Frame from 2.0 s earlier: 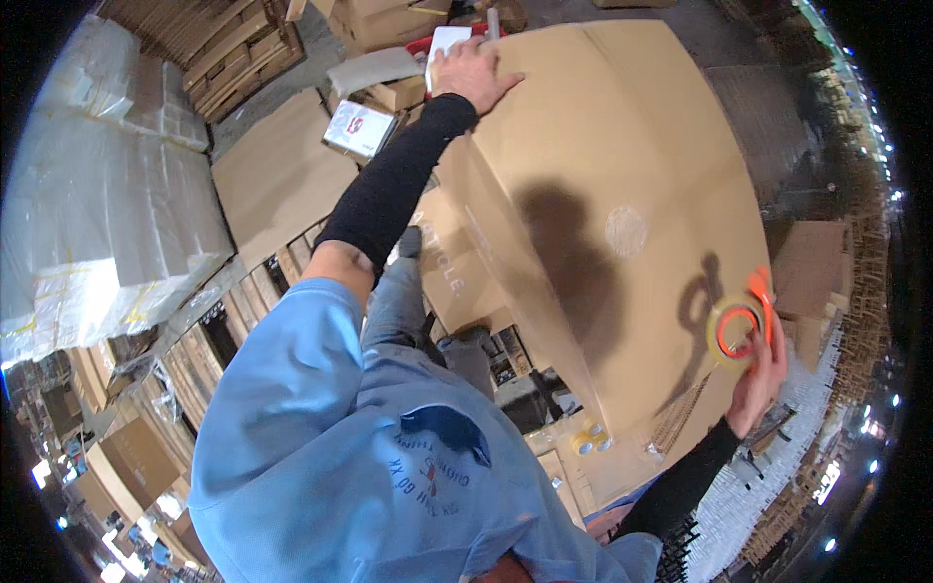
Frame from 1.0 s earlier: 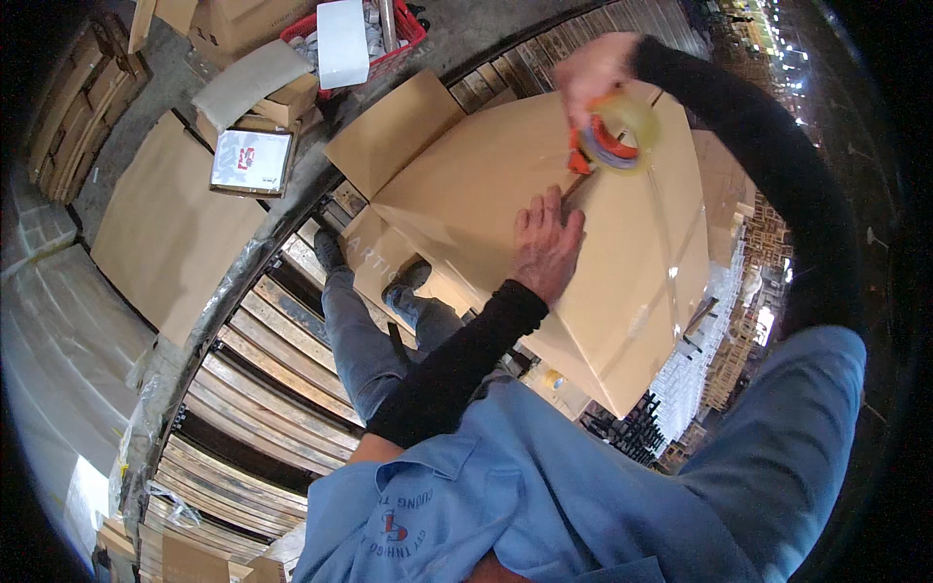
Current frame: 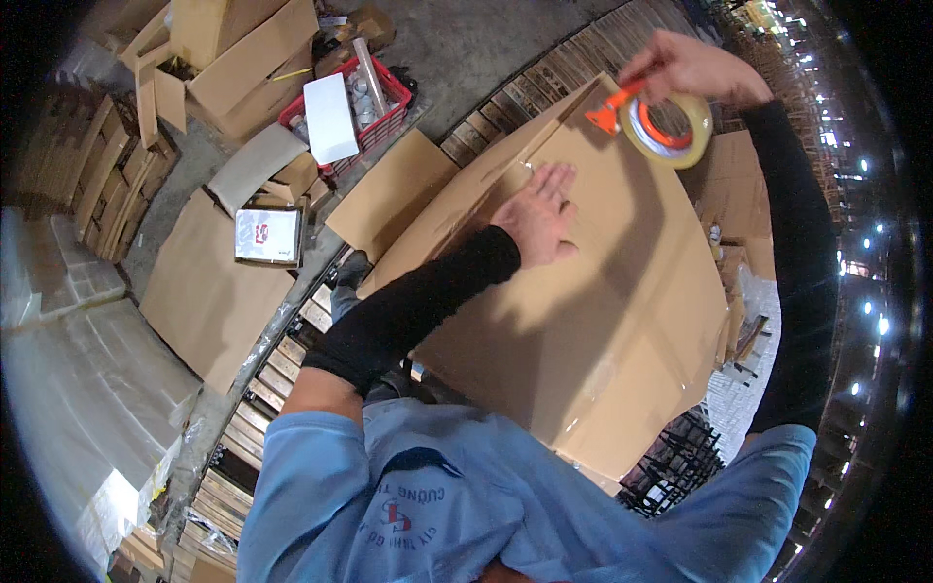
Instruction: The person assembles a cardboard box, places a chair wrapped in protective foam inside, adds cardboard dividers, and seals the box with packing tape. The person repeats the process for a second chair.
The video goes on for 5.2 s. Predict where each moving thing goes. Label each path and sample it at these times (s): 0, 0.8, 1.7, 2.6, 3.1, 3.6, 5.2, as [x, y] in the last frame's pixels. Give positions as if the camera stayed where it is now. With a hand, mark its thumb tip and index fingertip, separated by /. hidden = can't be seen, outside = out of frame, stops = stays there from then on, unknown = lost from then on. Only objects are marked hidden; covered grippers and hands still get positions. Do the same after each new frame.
orange tape dispenser with tape roll: [659, 124] [660, 121] [626, 292] [563, 194] [590, 102] [588, 86] [355, 347]
left hand: [573, 251]/[564, 208] [601, 241]/[587, 199] [590, 202]/[592, 217] [593, 138]/[586, 131] [606, 90]/[613, 72] [627, 109]/[620, 90] [605, 120]/[612, 98]
right hand: [650, 105]/[622, 89] [634, 118]/[642, 115] [617, 318]/[639, 277] [518, 219]/[575, 188] [560, 101]/[596, 101] [569, 88]/[596, 92] [323, 365]/[355, 339]

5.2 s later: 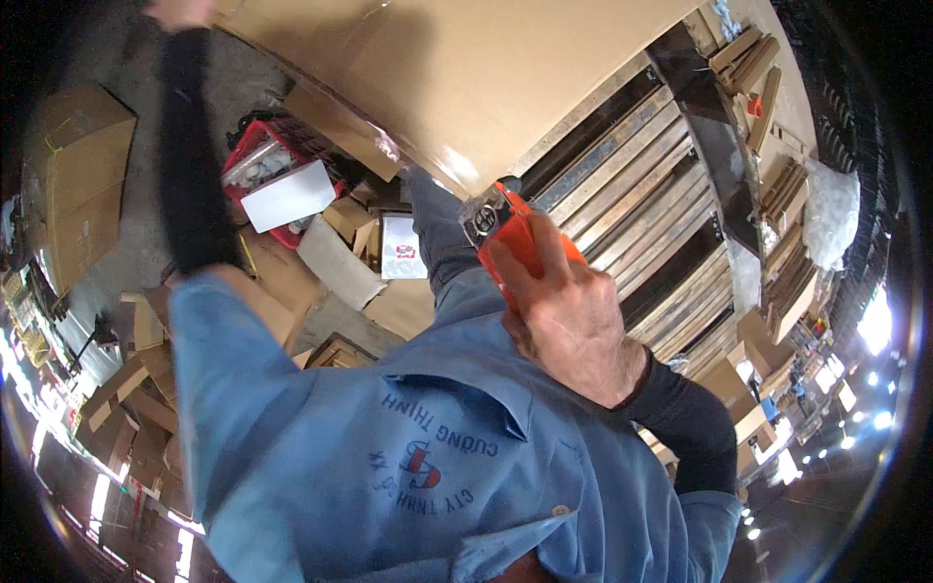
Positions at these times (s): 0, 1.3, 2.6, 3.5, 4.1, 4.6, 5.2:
large ARTICLE cardboard box: [452, 66] [452, 66] outside outside outside outside hidden
orange tape dispenser with tape roll: [518, 248] [660, 22] outside [665, 109] outside outside hidden
left hand: outside outside [327, 68]/[325, 46] outside [279, 47]/[300, 53] [234, 3]/[250, 2] unknown
right hand: [531, 292]/[507, 247] [662, 7]/outside outside [675, 104]/[661, 96] outside outside unknown

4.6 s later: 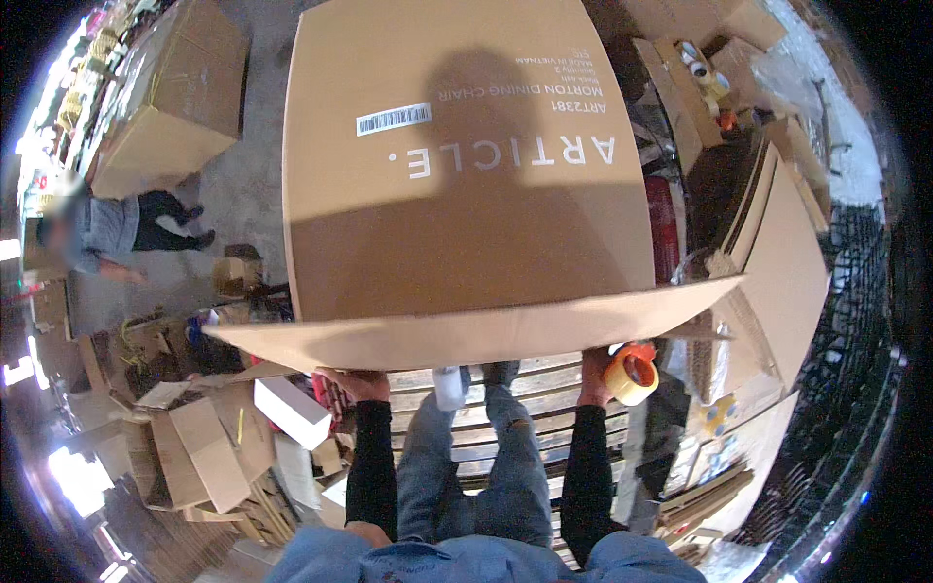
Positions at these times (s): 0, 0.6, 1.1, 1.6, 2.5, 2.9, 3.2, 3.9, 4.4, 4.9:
large ARTICLE cardboard box: [466, 189] [435, 8] outside outside outside stops
orange tape dispenser with tape roll: [631, 373] hidden outside outside outside outside outside [666, 5] [653, 28] outside
foam-wrapped black chair: hidden [448, 10] outside outside outside outside outside outside outside outside
left hand: [315, 372]/[336, 340] outside outside outside outside outside outside outside outside outside

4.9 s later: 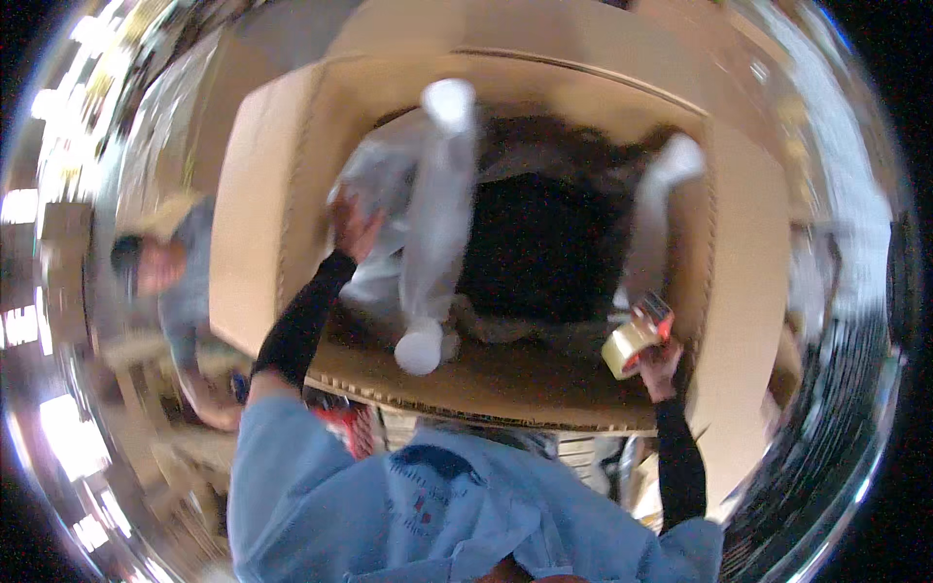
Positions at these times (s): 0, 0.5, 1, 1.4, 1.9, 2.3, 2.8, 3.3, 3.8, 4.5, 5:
large ARTICLE cardboard box: [503, 248] [503, 248] [503, 248] [538, 260] [506, 298] [509, 316] [565, 286] stops
orange tape dispenser with tape roll: [636, 338] [623, 381] [631, 356] [636, 368] [680, 353] [604, 430] [589, 445] [613, 461] [588, 534] outside outside
foam-wrapped black chair: [510, 240] [659, 401] [659, 401] [620, 367] [542, 439] [543, 439] [591, 442] stops
left hand: [379, 211]/[360, 190] [498, 155]/[499, 138] [599, 334]/[600, 315] [358, 307]/[350, 294] [424, 423]/[414, 427] [363, 431]/[356, 433] [395, 355]/[390, 336] [407, 316]/[386, 284] [564, 530]/[584, 517] [601, 494]/[603, 476] [624, 548]/[633, 542]
right hand: [654, 330]/[652, 315] [628, 387]/[641, 383] [639, 364]/[645, 368] [642, 374]/[657, 368] [680, 360]/[687, 366] [609, 437]/[618, 433] [596, 451]/[613, 442] [615, 468]/[622, 456] [587, 540]/[577, 536] outside outside

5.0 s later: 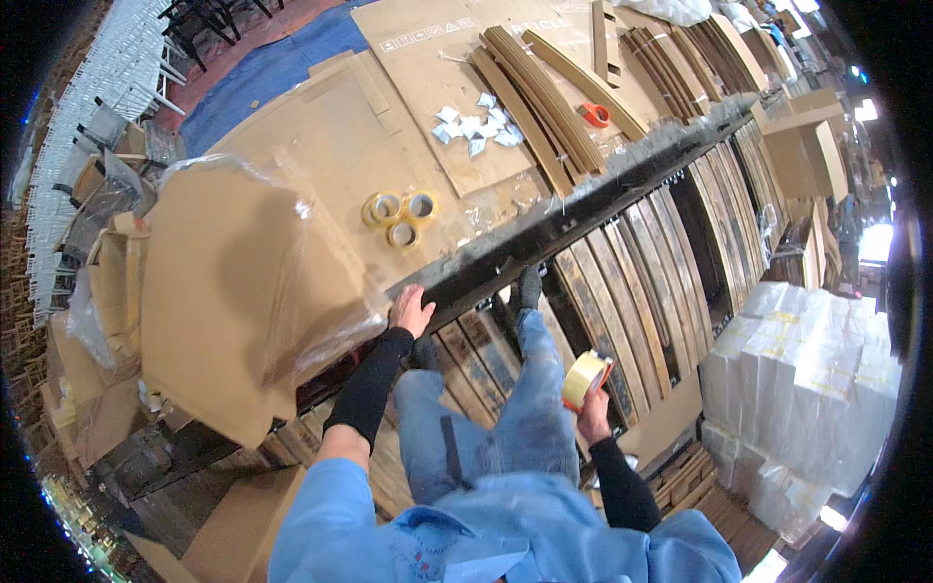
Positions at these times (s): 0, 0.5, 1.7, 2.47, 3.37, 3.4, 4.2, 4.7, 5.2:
orange tape dispenser with tape roll: [586, 380] [630, 355] [530, 307] [512, 354] [317, 251] [300, 248] [242, 274] stops
small white desiccant packets: [446, 125] [440, 126] outside hidden hidden hidden hidden hidden hidden
left hand: [430, 305]/[418, 287] [447, 145]/[447, 133] outside [461, 462]/[448, 453] [518, 427]/[517, 423] [511, 428]/[509, 424] [520, 382]/[512, 384] [629, 231]/[621, 233] [640, 130]/[617, 140]
right hand: [583, 381]/[575, 378] [615, 351]/[608, 348] [524, 304]/[517, 308] [509, 356]/[512, 356] [334, 257]/[337, 248] [306, 258]/[315, 254] [600, 250]/[605, 243] [671, 179]/[678, 172] [615, 101]/[623, 85]

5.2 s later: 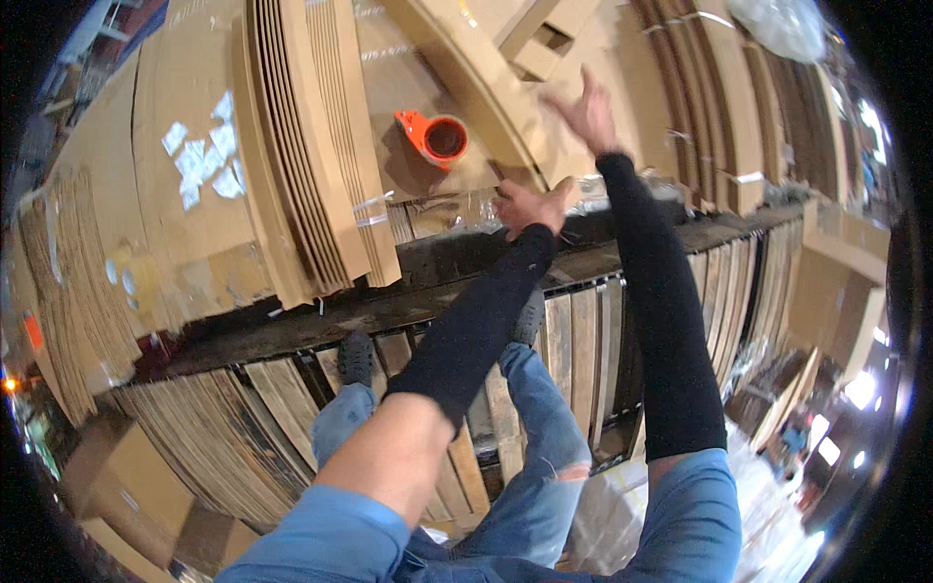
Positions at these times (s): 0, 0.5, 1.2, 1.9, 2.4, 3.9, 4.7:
long folded cardboard divider: [474, 87] [447, 67] outside outside hidden hidden hidden
notched cardboard divider: [551, 32] [565, 38] outside outside hidden hidden [76, 507]
left hand: [568, 188]/[505, 189] [557, 199]/[508, 178] outside outside outside outside [140, 577]/[141, 577]
right hand: [540, 103]/[584, 74] [578, 79]/[587, 51] outside unknown

